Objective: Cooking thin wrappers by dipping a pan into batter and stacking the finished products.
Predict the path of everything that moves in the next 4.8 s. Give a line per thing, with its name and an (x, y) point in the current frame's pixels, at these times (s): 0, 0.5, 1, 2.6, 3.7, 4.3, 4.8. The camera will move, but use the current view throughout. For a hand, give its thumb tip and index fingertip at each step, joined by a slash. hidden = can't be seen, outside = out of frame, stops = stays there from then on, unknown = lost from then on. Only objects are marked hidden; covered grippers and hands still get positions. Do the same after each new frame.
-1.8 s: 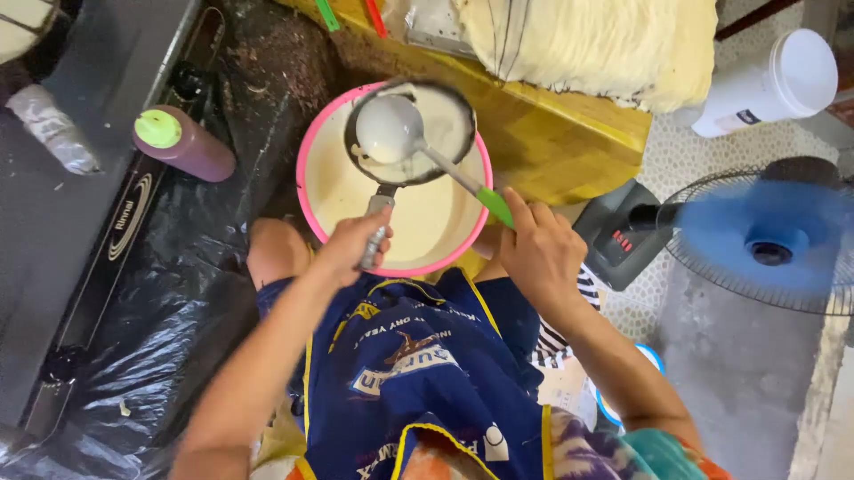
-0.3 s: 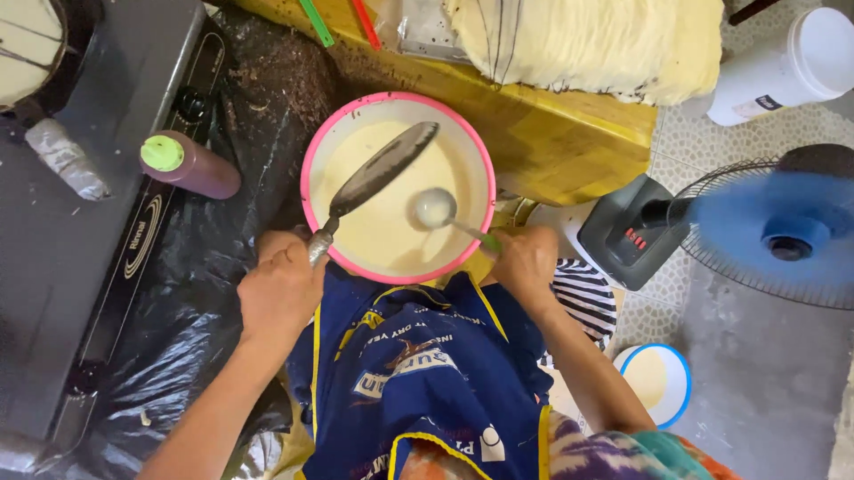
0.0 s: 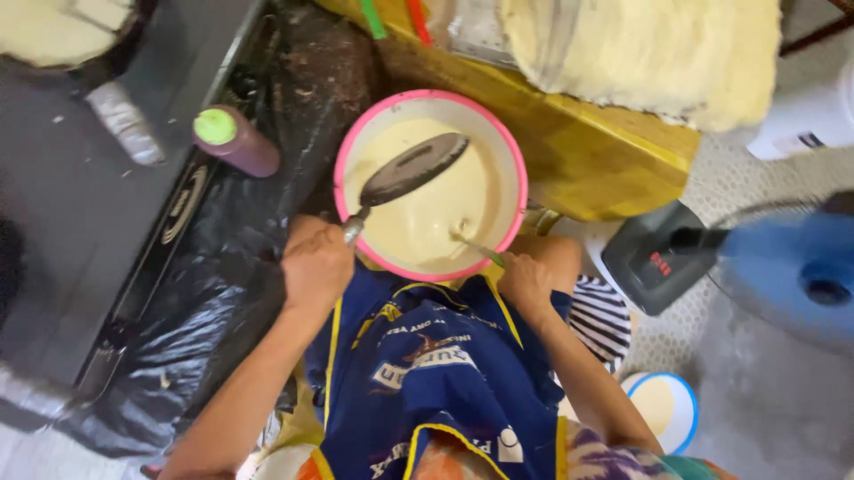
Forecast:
small black frying pan with wrapped handle: (414, 169) (421, 158) (394, 142) (81, 29) stops
small black frying pan with wrapped handle: (64, 19) (64, 19) outside outside outside (40, 221) (330, 190)
ladle with green handle: (478, 248) (488, 262) stops
sauce squeeze bottle with green cap: (237, 141) (237, 141) (237, 141) (237, 141) (237, 141) (237, 141) (420, 217)
thin wrapper with chocolate stripes: (61, 19) (61, 19) outside outside stops
thin wrapper with chocolate stripes: hidden hidden (393, 139) (72, 24) stops
left hand: (352, 233)/(335, 244) (364, 247)/(361, 246) (366, 243)/(356, 268) (264, 301)/(266, 293) (239, 369)/(227, 361) (250, 369)/(252, 369) (339, 301)/(331, 330)
right hand: (510, 276)/(501, 259) (338, 258)/(326, 243) (39, 67)/(48, 88) outside (333, 294)/(342, 282) (254, 196)/(266, 114) (393, 244)/(404, 183)

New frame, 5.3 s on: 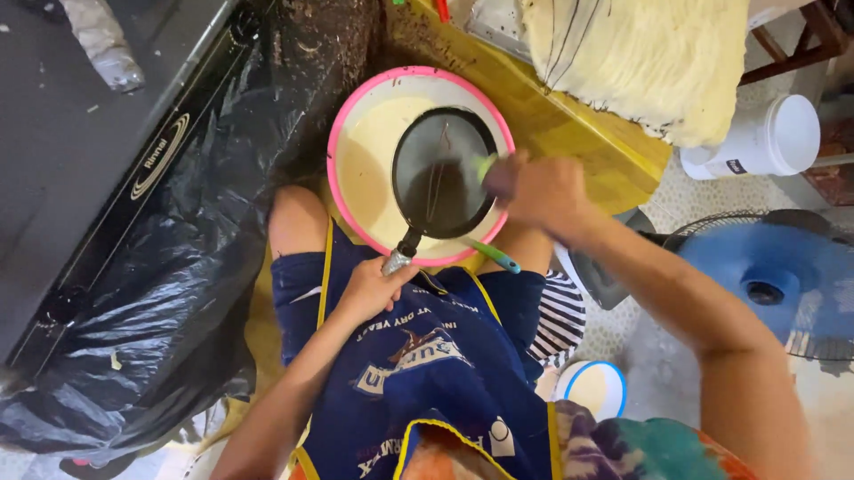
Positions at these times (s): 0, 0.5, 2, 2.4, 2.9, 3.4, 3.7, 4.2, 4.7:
small black frying pan with wrapped handle: (447, 173) (157, 105) outside outside (403, 150) (423, 140) (410, 121) (406, 107) (459, 157)
ladle with green handle: (486, 249) (486, 249) (486, 249) (491, 230) (498, 203) (516, 193) (516, 159) (532, 148) (537, 152)
sauce squeeze bottle with green cap: (518, 181) (397, 104) (221, 145) stops
left hand: (414, 269)/(401, 284) (272, 282)/(266, 298) (115, 325)/(124, 328) (217, 310)/(213, 309) (375, 233)/(356, 258) (376, 205)/(361, 224) (372, 190)/(365, 213) (394, 224)/(398, 238) (422, 200)/(410, 225)
right hand: (497, 215)/(523, 181) (369, 127)/(401, 62) (275, 37)/(271, 51) (368, 143)/(367, 102) (522, 221)/(522, 219) (568, 238)/(564, 214) (571, 215)/(556, 184) (602, 218)/(574, 180) (565, 218)/(570, 180)

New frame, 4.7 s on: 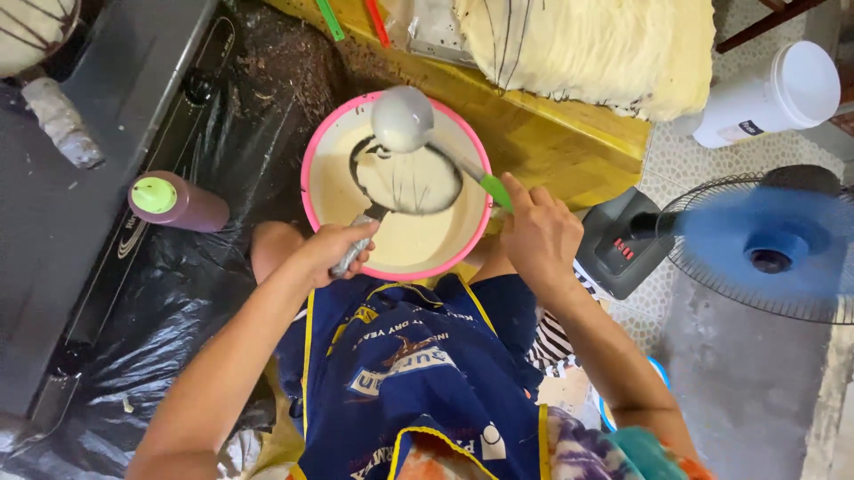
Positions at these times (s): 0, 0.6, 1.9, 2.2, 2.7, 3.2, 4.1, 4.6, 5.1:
small black frying pan with wrapped handle: (406, 175) (425, 163) (381, 147) (389, 151) (355, 169) (172, 124) hidden hidden hidden
small black frying pan with wrapped handle: hidden hidden hidden outside outside outside (460, 27) outside outside
ladle with green handle: (460, 160) (504, 144) (468, 226) (455, 242) (468, 259) stops
thin wrapper with chocolate stripes: hidden hidden hidden outside outside outside (461, 22) outside outside
left hand: (376, 221)/(371, 246) (391, 268)/(388, 281) (330, 255)/(297, 265) (321, 245)/(298, 254) (378, 255)/(367, 264) (223, 280)/(225, 273) unknown
right hand: (512, 217)/(507, 180) (556, 218)/(551, 179) (508, 246)/(507, 239) (480, 264)/(466, 248) (278, 329)/(261, 303) outside (505, 151)/(507, 158) outside outside

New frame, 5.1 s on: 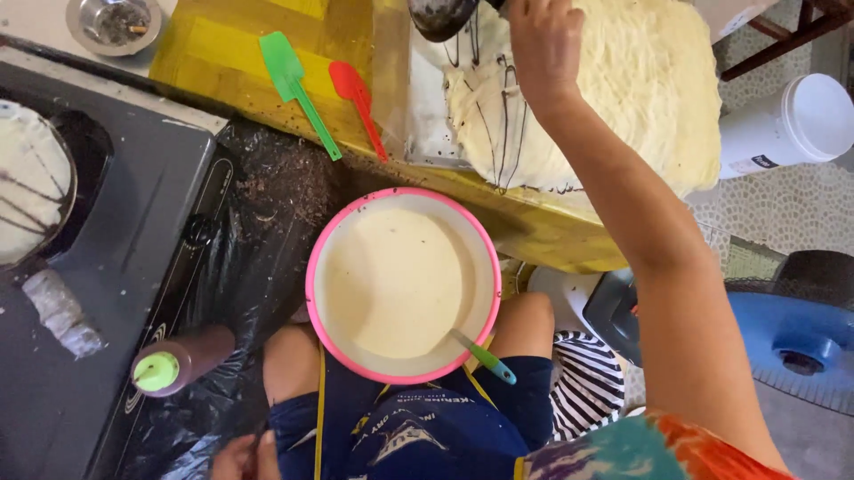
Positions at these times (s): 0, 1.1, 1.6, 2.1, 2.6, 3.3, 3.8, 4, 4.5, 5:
small black frying pan with wrapped handle: (443, 13) (24, 406) (272, 316) (413, 289) (192, 300) (306, 285) (370, 262) (368, 259) (348, 244) (376, 229)
ladle with green handle: (480, 353) (480, 353) (480, 353) (480, 353) (480, 353) (462, 334) (494, 290) (490, 305) (445, 301) (454, 328)
sauce squeeze bottle with green cap: (184, 360) (184, 360) (344, 373) (459, 347) (342, 297) (176, 353) stops
left hand: (268, 432)/(256, 443) outside outside (384, 423)/(378, 443) (253, 476)/outside (308, 451)/(307, 465) (328, 386)/(299, 396) (332, 377)/(305, 383) (328, 354)/(330, 380) (384, 361)/(393, 375)
right hand: (554, 27)/(534, 6) (211, 390)/(219, 304) (334, 411)/(331, 326) (460, 367)/(463, 309) (336, 324)/(349, 262) (476, 341)/(473, 338) (540, 310)/(540, 310) (553, 328)/(540, 309) (509, 337)/(498, 317) (543, 374)/(518, 360)

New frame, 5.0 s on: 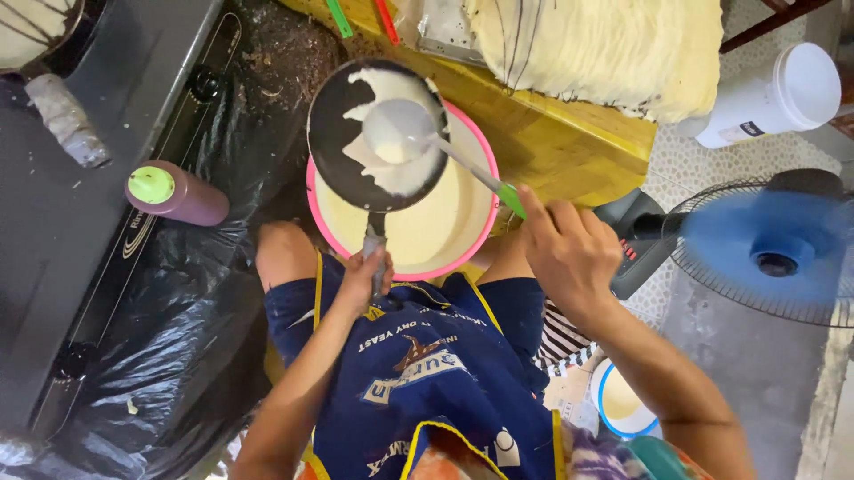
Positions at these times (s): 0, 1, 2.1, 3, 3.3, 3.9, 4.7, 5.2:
small black frying pan with wrapped handle: (24, 21) (24, 21) (24, 21) (24, 21) (24, 21) outside (342, 7) outside
small black frying pan with wrapped handle: (378, 135) (438, 169) (410, 174) (382, 156) (368, 160) (355, 199) outside outside
ladle with green handle: (464, 160) (529, 168) (495, 221) (470, 259) stops
thin wrapper with chocolate stripes: (21, 21) (21, 21) (21, 21) (21, 21) (21, 21) outside (344, 6) outside
left hand: (382, 246)/(390, 263) (394, 261)/(385, 276) (349, 258)/(317, 271) (365, 254)/(363, 257) (383, 258)/(378, 288) (368, 284)/(354, 305) (69, 105)/(106, 128) (33, 122)/(73, 139)
right hand: (545, 211)/(523, 191) (563, 225)/(567, 202) (524, 241)/(524, 241) (341, 275)/(328, 264) (192, 241)/(190, 240) (56, 128)/(101, 132) (433, 137)/(428, 144) (563, 33)/(567, 1)

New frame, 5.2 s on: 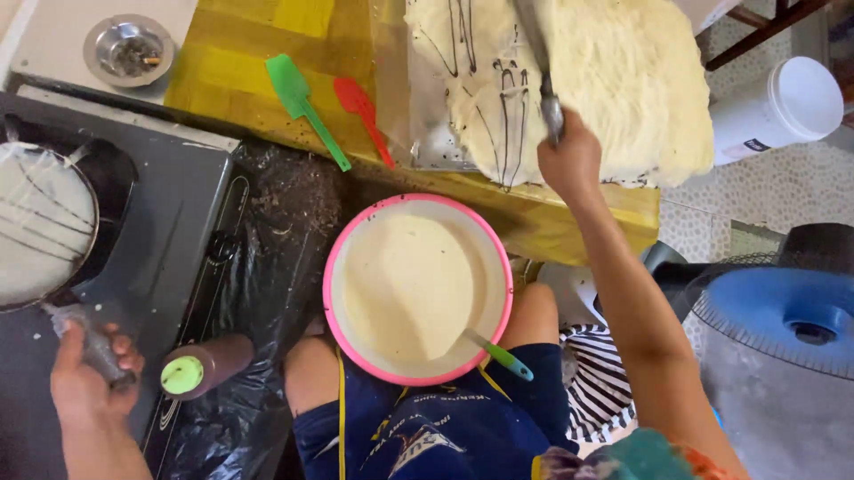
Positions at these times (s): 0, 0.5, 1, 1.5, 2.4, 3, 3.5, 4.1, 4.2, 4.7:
small black frying pan with wrapped handle: (531, 29) (471, 42) (399, 59) (162, 288) (387, 330) (400, 318) outside (370, 304) (382, 303) (384, 284)
ladle with green handle: (494, 352) (494, 352) (494, 352) (494, 352) (494, 352) (494, 352) (494, 352) (488, 339) (493, 325) (506, 313)
sauce squeeze bottle with green cap: (207, 365) (207, 365) (207, 365) (288, 363) (435, 358) (509, 365) (216, 336) stops
thin wrapper with chocolate stripes: (382, 145) (420, 104) (453, 68) (453, 68) (453, 68) (453, 68) (453, 68) hidden hidden hidden
left hand: (72, 322)/(108, 326) (46, 346)/(122, 329) (151, 440)/outside (348, 408)/(315, 378) (384, 443)/(377, 453) (387, 435)/(377, 448) outside (367, 415)/(349, 434) (370, 405)/(346, 419) (364, 373)/(344, 386)
right hand: (552, 146)/(550, 116) (551, 101)/(542, 59) (529, 43)/(485, 27) (325, 368)/(315, 397) (440, 386)/(428, 320) (478, 381)/(489, 307) (215, 372)/(223, 305) (516, 344)/(515, 351) (519, 329)/(517, 333) (565, 334)/(558, 313)

